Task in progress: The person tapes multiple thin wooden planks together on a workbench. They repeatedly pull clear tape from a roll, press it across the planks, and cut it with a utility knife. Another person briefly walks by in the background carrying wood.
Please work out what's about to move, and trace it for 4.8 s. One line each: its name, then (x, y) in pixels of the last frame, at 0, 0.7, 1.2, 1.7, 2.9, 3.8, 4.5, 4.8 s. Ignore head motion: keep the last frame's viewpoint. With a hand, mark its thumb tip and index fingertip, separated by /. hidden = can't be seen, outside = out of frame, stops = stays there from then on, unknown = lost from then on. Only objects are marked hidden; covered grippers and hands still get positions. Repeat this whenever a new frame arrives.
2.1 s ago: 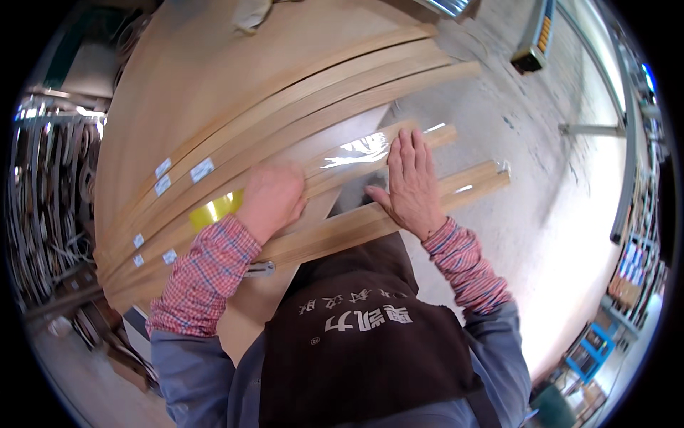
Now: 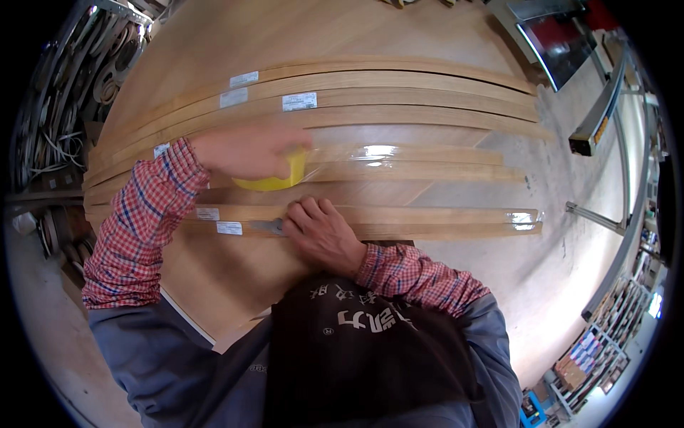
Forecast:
yellowish roll of clear tape: (271, 174) (272, 166) (263, 175) (259, 169) (212, 195) (237, 188) (377, 169) (428, 157)
grey utility knife: (274, 226) (381, 199) (388, 195) (332, 158) (267, 204) (310, 213) stops
pair of thin wooden planks: (321, 165) (321, 165) (321, 165) (321, 165) (321, 165) (352, 179) (373, 189) (373, 189)
pair of thin wooden planks: (337, 107) (337, 107) (337, 107) (337, 107) (337, 107) (337, 107) (361, 101) (367, 113)
left hand: (291, 173)/(307, 148) (301, 156)/(305, 155) (289, 160)/(297, 156) (283, 154)/(294, 153) (187, 193)/(197, 171) (192, 182)/(200, 163) (321, 155)/(334, 142) (370, 145)/(377, 135)
right hand: (298, 236)/(295, 225) (382, 197)/(377, 203) (388, 186)/(378, 192) (333, 165)/(336, 165) (279, 207)/(275, 200) (324, 166)/(335, 112) (431, 155)/(456, 119) (442, 145)/(462, 114)

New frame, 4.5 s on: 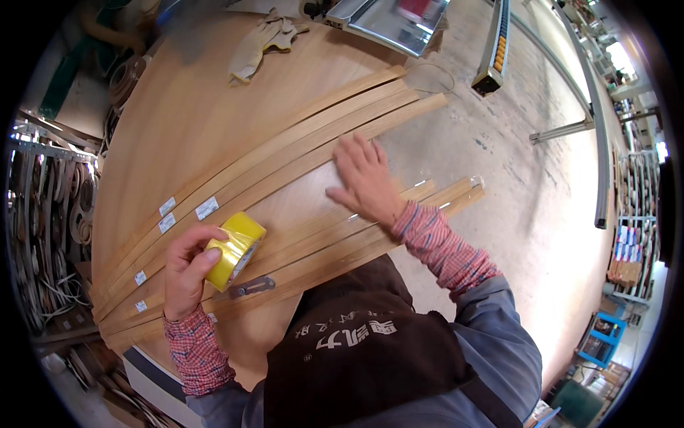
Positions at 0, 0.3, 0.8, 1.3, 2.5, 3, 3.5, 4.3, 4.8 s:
yellowish roll of clear tape: (234, 250) (265, 221) (322, 176) (348, 160) (347, 167) (353, 167) (352, 171) (354, 172) (352, 166)
pair of thin wooden planks: (280, 166) (295, 170) (294, 177) (354, 124) stops
left hand: (212, 252)/(220, 237) (233, 232)/(241, 219) (305, 183)/(312, 173) (331, 168)/(344, 159) (321, 186)/(341, 176) (331, 184)/(350, 176) (333, 185)/(352, 176) (344, 181)/(352, 174) (343, 168)/(347, 163)
right hand: (329, 192)/(335, 149) (341, 175)/(343, 139) (349, 167)/(343, 137) (376, 148)/(364, 182) (384, 165)/(358, 195) (384, 179)/(372, 183) (382, 180)/(370, 182) (400, 170)/(394, 172) (392, 170)/(373, 174)

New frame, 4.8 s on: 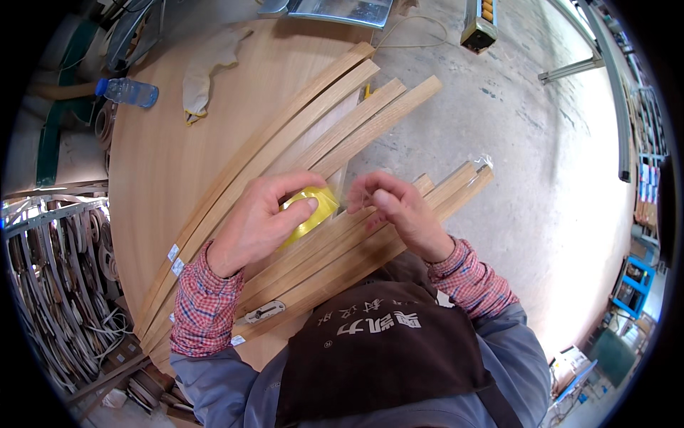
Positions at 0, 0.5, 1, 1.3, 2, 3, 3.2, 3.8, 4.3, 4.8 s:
yellowish roll of clear tape: (310, 213) (312, 216) (308, 214) (307, 212) (239, 216) (259, 197) stops
pair of thin wooden planks: (297, 169) (297, 169) (297, 169) (297, 169) (297, 169) (331, 135) (329, 133) (332, 129) (332, 129) (329, 134)
left hand: (311, 203)/(318, 190) (316, 208)/(323, 194) (315, 204)/(322, 193) (313, 208)/(322, 185) (238, 233)/(230, 208) (365, 160)/(347, 117) (379, 143)/(363, 109) (380, 141)/(367, 114) (376, 140)/(391, 100) (374, 135)/(389, 108)
right hand: (370, 187)/(352, 190) (370, 194)/(365, 202) (397, 150)/(381, 166) (365, 187)/(362, 195) (421, 85)/(424, 86) (419, 90)/(424, 91) (420, 92)/(425, 92) (420, 94)/(425, 91) (420, 92)/(423, 88) (430, 88)/(435, 80)

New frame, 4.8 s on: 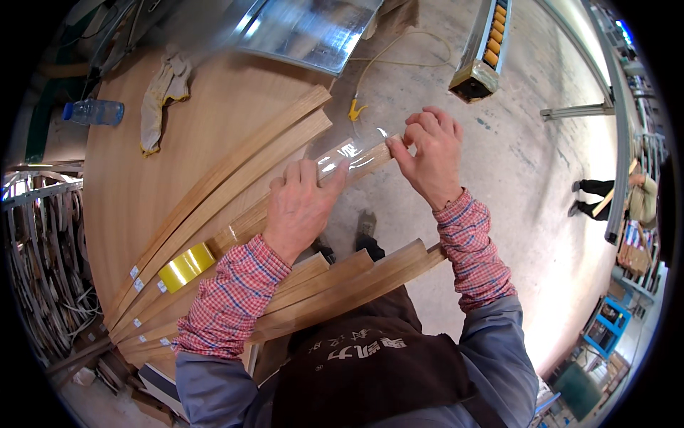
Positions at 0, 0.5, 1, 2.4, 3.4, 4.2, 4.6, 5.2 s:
yellowish roll of clear tape: (187, 266) (187, 266) (187, 266) (187, 266) (190, 271) (189, 266) (173, 276) (168, 289)
pair of thin wooden planks: (251, 217) (268, 195) (275, 177) (235, 225) stops
left hand: (324, 191)/(345, 163) (301, 189)/(309, 147) (294, 177)/(292, 130) (219, 225)/(203, 187) (197, 265)/(205, 245) (201, 261)/(210, 242) (175, 253)/(186, 238) (180, 255)/(187, 261)
right hand: (400, 143)/(407, 134) (347, 186)/(352, 140) (328, 183)/(318, 149) (253, 226)/(235, 198) (241, 274)/(226, 243) (274, 250)/(270, 209) (223, 268)/(212, 236) (222, 270)/(209, 247)

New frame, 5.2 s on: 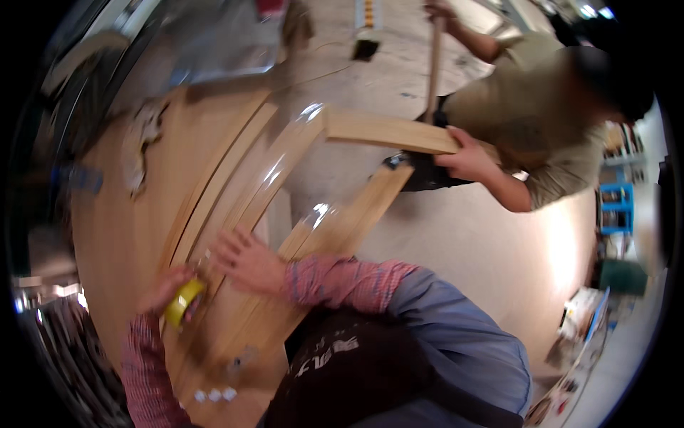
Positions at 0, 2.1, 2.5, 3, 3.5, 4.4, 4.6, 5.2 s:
yellowish roll of clear tape: (186, 301) (182, 317) (174, 318) (177, 320) (176, 318) (180, 326) stops
grey utility knife: (242, 362) (229, 297) (238, 293) stops
pair of thin wooden planks: (230, 235) (230, 235) (230, 235) (234, 251) (231, 252) (248, 264) stops
pair of thin wooden planks: (198, 203) (198, 203) (198, 203) (198, 203) (198, 203) (190, 246) (195, 256) (182, 271)
left hand: (190, 271)/(198, 280) (162, 305)/(165, 290) (162, 311)/(160, 296) (164, 313)/(162, 299) (162, 311)/(159, 297) (166, 318)/(164, 304) (165, 318)/(164, 304) (170, 315)/(168, 301)
right hand: (232, 281)/(214, 260) (242, 300)/(226, 270) (242, 304)/(219, 274) (321, 143)/(328, 112) (253, 251)/(238, 228) (226, 226)/(212, 196) (229, 246)/(215, 216) (280, 151)/(273, 133)

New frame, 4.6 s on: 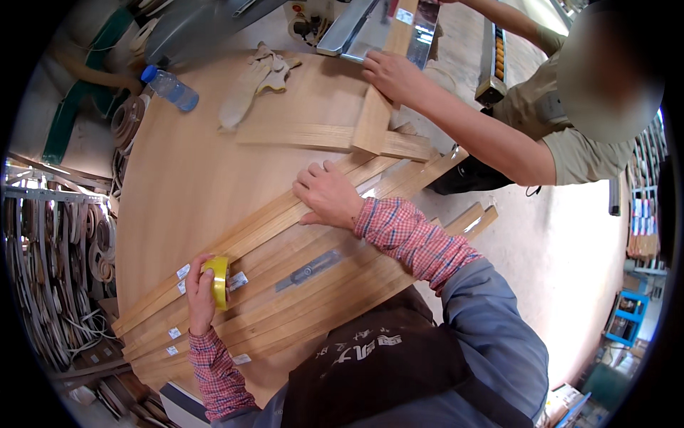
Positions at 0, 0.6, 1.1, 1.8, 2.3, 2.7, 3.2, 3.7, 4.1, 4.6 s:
yellowish roll of clear tape: (217, 282) (224, 279) (223, 278) (273, 239) (309, 229) (335, 217) (337, 211) (342, 211) (339, 215) (233, 237)
pair of thin wooden planks: (273, 218) (254, 228) (266, 219) (309, 191) (314, 183) stops
left hand: (208, 268)/(211, 254) (216, 267)/(218, 252) (217, 267)/(221, 253) (269, 228)/(279, 216) (306, 215)/(315, 202) (337, 204)/(345, 192) (339, 199)/(346, 187) (347, 201)/(353, 188) (345, 204)/(352, 187) (231, 244)/(225, 209)
right hand: (306, 222)/(304, 188) (391, 152)/(392, 133) (362, 147)/(361, 130) (360, 182)/(355, 149) (368, 189)/(371, 162) (372, 198)/(366, 191) (378, 179)/(373, 181) (371, 189)/(371, 186) (363, 193)/(366, 197) (412, 128)/(410, 137)

